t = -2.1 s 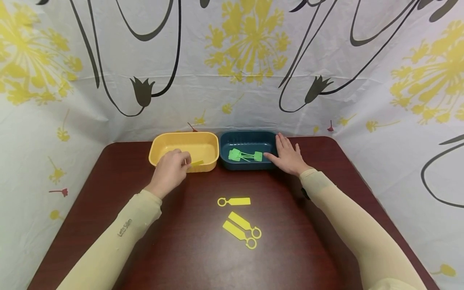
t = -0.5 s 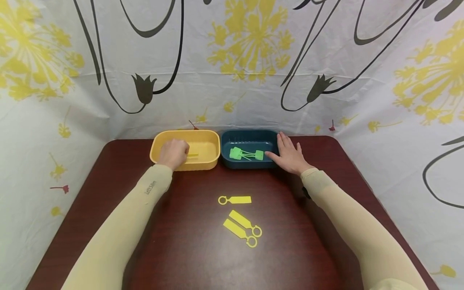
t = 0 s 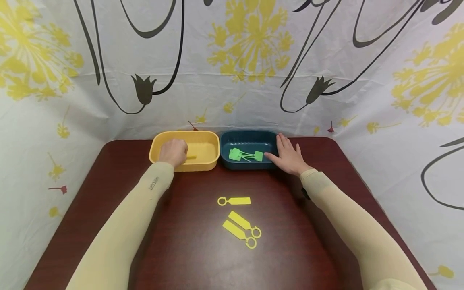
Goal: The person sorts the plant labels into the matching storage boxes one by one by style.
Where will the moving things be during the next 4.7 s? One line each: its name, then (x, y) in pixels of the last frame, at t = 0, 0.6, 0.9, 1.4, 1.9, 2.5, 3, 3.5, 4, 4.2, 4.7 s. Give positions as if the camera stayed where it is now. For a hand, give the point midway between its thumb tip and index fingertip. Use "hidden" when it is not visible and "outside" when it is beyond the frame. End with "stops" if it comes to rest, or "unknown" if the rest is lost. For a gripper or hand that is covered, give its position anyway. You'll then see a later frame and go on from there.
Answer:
left hand: (184, 154) (185, 154) (184, 154) (191, 151) (195, 151) (198, 152) (207, 155) (218, 168) (226, 181) (231, 187) (238, 196)

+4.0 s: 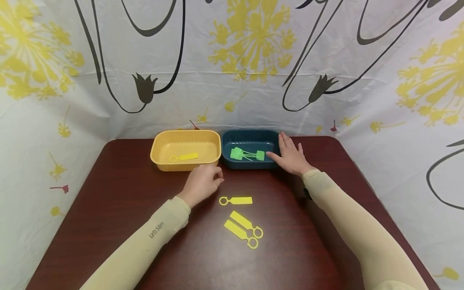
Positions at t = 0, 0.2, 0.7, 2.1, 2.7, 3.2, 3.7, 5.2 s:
yellow ring-top plant label: (236, 201) (236, 201) (236, 201) (235, 199) (237, 198) (239, 199) (239, 195) (227, 169)
left hand: (228, 180) (232, 187) (240, 196) (238, 200) (241, 199) (241, 200) (241, 196) (229, 171)

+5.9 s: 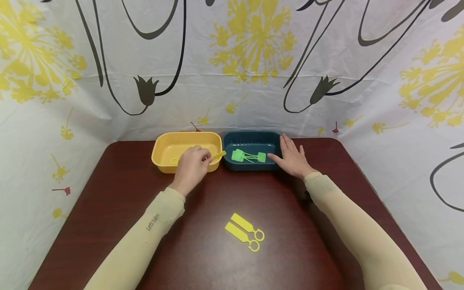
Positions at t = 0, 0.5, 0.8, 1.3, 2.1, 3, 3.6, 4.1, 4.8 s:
yellow ring-top plant label: (214, 158) (203, 153) (199, 150) (195, 151) (191, 155) stops
left hand: (216, 160) (203, 154) (200, 152) (194, 152) (189, 155) (191, 156) (189, 156) (188, 154) (196, 151)

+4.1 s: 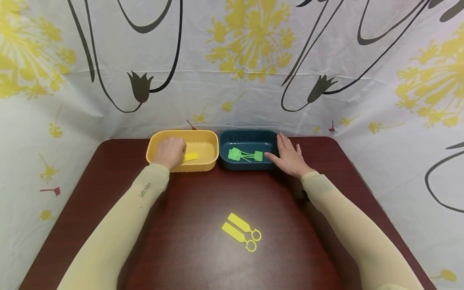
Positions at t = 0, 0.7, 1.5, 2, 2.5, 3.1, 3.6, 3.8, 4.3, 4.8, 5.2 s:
left hand: (184, 152) (193, 150) (211, 156) (218, 167) (230, 184) (238, 206) (240, 215) (241, 217) (242, 219) (243, 224) (243, 223)

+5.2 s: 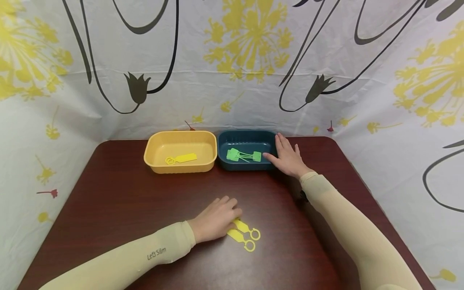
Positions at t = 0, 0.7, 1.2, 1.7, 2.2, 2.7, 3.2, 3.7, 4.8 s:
yellow ring-top plant label: (243, 226) (243, 225) (244, 226) (245, 219) (241, 204) (232, 191) (221, 174) (209, 162) (194, 152)
left hand: (241, 224) (240, 224) (241, 226) (240, 219) (237, 206) (229, 194) (218, 178) (208, 165) (192, 153)

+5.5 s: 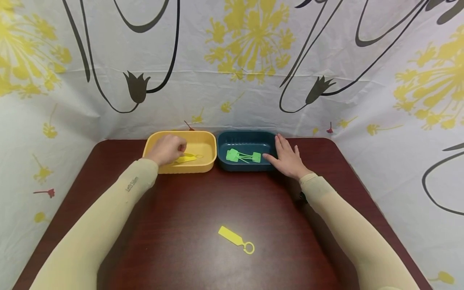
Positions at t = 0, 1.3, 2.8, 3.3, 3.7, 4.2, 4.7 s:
left hand: (185, 152) (177, 155) (181, 154) (185, 156) (189, 157) (189, 163) (202, 181)

